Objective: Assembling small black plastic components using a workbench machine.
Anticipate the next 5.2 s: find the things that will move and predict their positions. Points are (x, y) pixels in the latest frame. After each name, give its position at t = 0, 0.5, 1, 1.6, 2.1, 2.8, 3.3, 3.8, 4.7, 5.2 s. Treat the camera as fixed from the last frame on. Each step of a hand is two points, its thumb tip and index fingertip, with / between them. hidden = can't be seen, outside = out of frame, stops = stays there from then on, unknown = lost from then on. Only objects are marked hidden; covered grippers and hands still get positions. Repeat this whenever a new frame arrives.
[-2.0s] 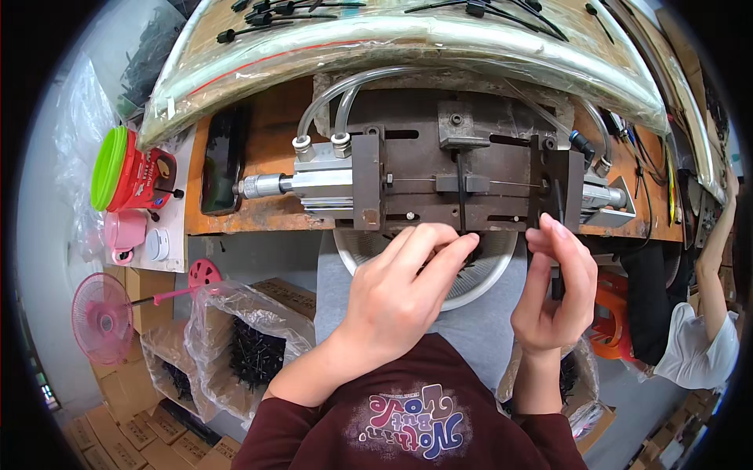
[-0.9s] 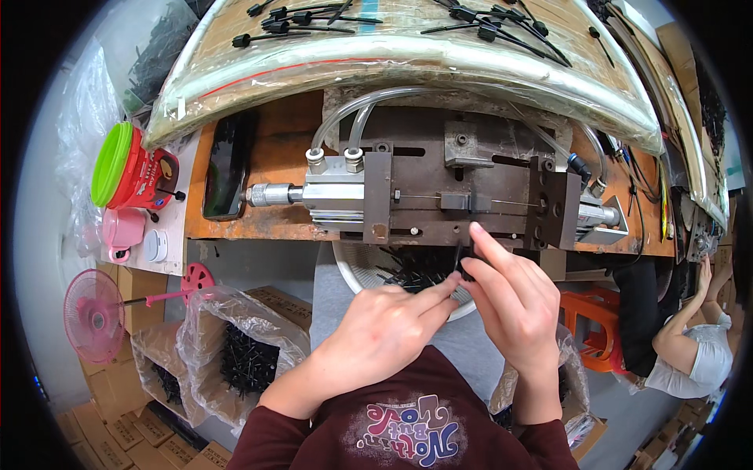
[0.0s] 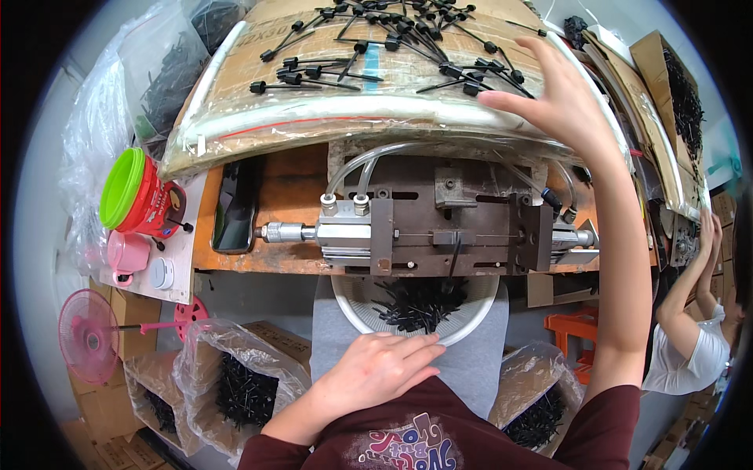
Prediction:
bunch of black plastic stems: (485, 78) (481, 83) (489, 84) (540, 82) (468, 223) (516, 306) (517, 315) (533, 324) (538, 321) (557, 327)
black plastic stem with cap: hidden hidden hidden hidden hidden hidden hidden (449, 302) (452, 249) hidden
left hand: (435, 373)/(437, 351) (427, 376)/(427, 357) (434, 380)/(432, 351) (435, 376)/(436, 342) (463, 286)/(467, 242) (444, 304)/(450, 282) (448, 297)/(455, 270) (446, 346)/(451, 306) (468, 324)/(487, 287) (455, 311)/(468, 283)
right hand: (488, 93)/(520, 41) (478, 91)/(477, 74) (480, 92)/(488, 82) (537, 74)/(530, 77) (481, 232)/(472, 235) (519, 300)/(510, 310) (517, 323)/(514, 332) (544, 293)/(527, 315) (500, 322)/(514, 306) (530, 317)/(540, 297)

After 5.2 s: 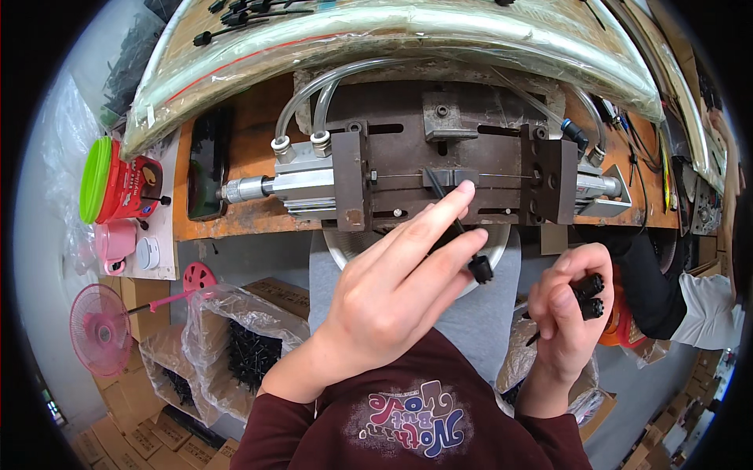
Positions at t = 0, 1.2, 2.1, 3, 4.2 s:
bunch of black plastic stems: (582, 300) (563, 308) (574, 319) (503, 323) (568, 286)
black plastic stem with cap: (456, 226) (447, 194) hidden hidden hidden
black plastic stem with cap: hidden hidden hidden (476, 274) (454, 179)
left hand: (456, 272)/(472, 238) (523, 350)/(527, 311) (455, 247)/(458, 222) (481, 316)/(483, 279) (449, 247)/(455, 222)
right hand: (551, 287)/(564, 260) (564, 372)/(553, 277) (600, 371)/(573, 282) (471, 306)/(484, 240) (579, 331)/(582, 245)

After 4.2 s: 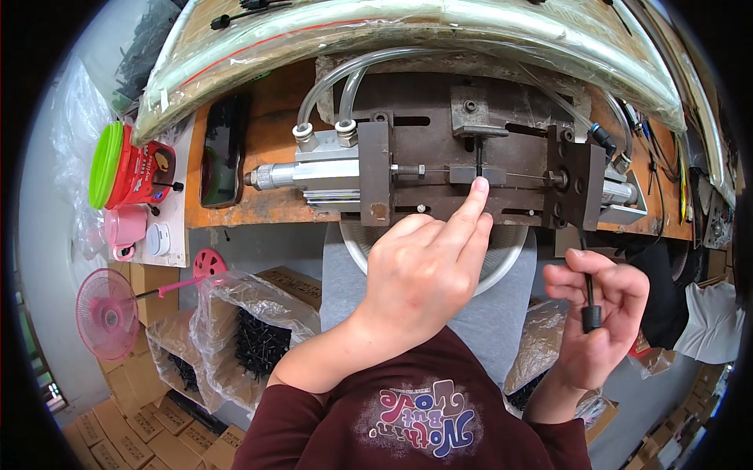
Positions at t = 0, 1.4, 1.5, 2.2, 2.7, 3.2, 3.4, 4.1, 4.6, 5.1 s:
bunch of black plastic stems: (589, 294) (429, 268) (415, 273) hidden hidden hidden hidden hidden hidden hidden
left hand: (470, 245)/(478, 220) (287, 324)/(299, 321) (277, 324)/(289, 320) (215, 304)/(227, 297) (206, 310)/(218, 301) stops
right hand: (599, 340)/(605, 252) (426, 305)/(435, 290) (421, 307)/(428, 291) (444, 294)/(450, 279) (430, 297)/(437, 284) (435, 289)/(442, 276) stops

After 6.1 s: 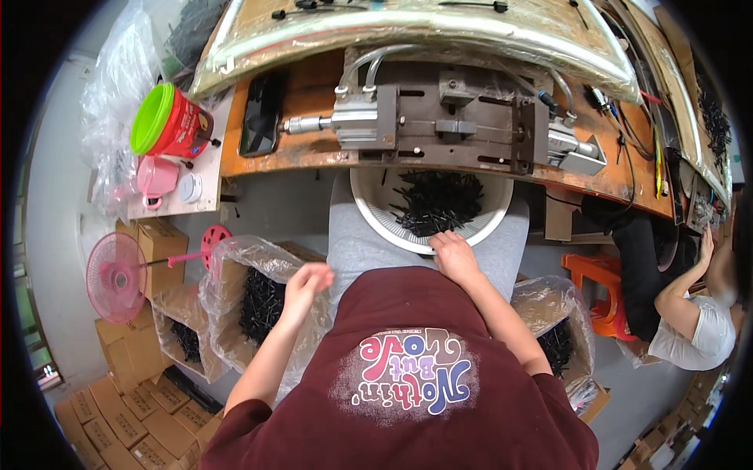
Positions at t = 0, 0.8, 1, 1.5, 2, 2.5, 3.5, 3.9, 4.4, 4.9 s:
bunch of black plastic stems: hidden hidden hidden outside outside outside outside outside outside (479, 199)
left hand: (322, 274)/(329, 273) (416, 268)/(419, 256) (378, 213)/(389, 201) (397, 242)/(407, 229) (420, 253)/(431, 234) (426, 271)/(440, 252) (435, 270)/(453, 251) (438, 272)/(455, 251) (429, 242)/(443, 218) (465, 213)/(464, 180)
right hand: (434, 256)/(432, 245) (422, 243)/(418, 220) (441, 158)/(442, 145) outside outside outside outside (528, 3)/outside outside (470, 199)/(468, 158)

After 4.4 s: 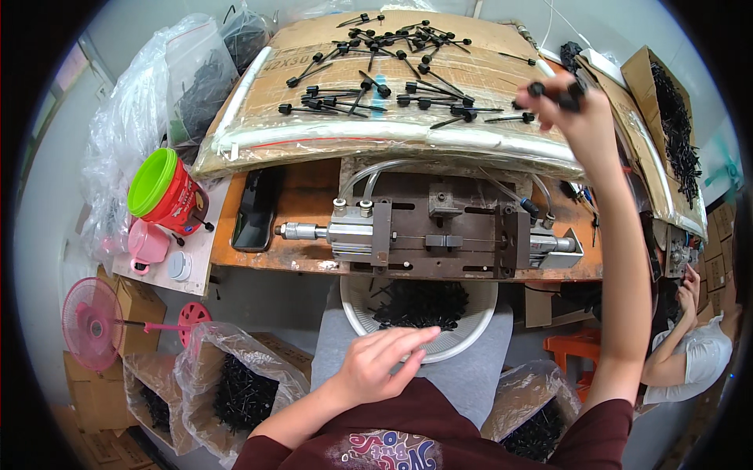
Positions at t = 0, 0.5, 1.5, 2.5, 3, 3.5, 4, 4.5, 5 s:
bunch of black plastic stems: (560, 96) (468, 311) (514, 315) (514, 309) (519, 297) (529, 288) (525, 286) (480, 261) (445, 246)
left hand: (418, 350)/(432, 330) (454, 325)/(455, 296) (439, 292)/(442, 276) (440, 292)/(445, 273) (456, 328)/(471, 301) (439, 299)/(443, 282) (445, 291)/(447, 273) (443, 296)/(446, 278) (453, 370)/(454, 343)
right hand: (527, 99)/(528, 96) (459, 310)/(458, 274) (492, 299)/(502, 290) (497, 302)/(529, 280) (494, 298)/(518, 260) (546, 291)/(523, 262) (522, 312)/(541, 284) (467, 295)/(476, 279) (447, 289)/(448, 276)

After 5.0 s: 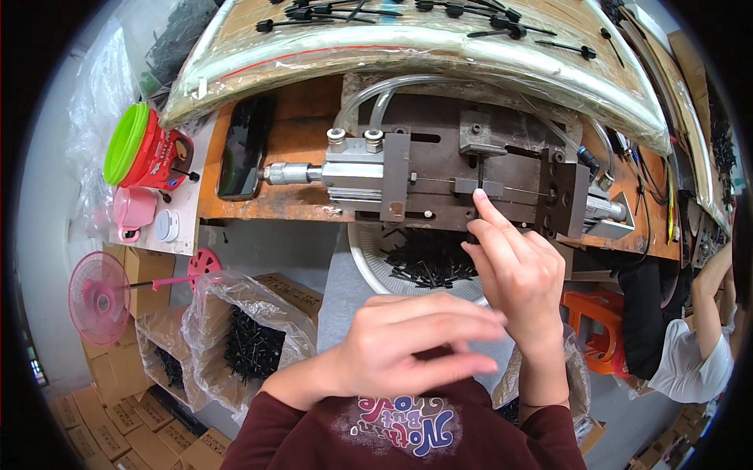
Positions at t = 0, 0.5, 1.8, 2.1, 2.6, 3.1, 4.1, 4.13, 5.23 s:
bunch of black plastic stems: (482, 15) (482, 15) (478, 3) (456, 3) (582, 29) (563, 231) (537, 294) (537, 291) (560, 282)
black plastic stem with cap: hidden hidden hidden hidden hidden (508, 222) (480, 203) (480, 203) hidden
left hand: (480, 365)/(488, 332) outside (434, 442)/(480, 414) (432, 427)/(465, 401) (460, 290)/(472, 245) (474, 286)/(500, 258) (501, 315)/(520, 270) (505, 330)/(528, 287) (503, 320)/(524, 279)
right hand: (478, 246)/(482, 231) (482, 247)/(486, 234) (478, 21)/outside (475, 17)/(472, 4) (558, 21)/(544, 32) (544, 223)/(532, 225) (525, 273)/(535, 247) (518, 273)/(526, 246) (572, 269)/(557, 267)

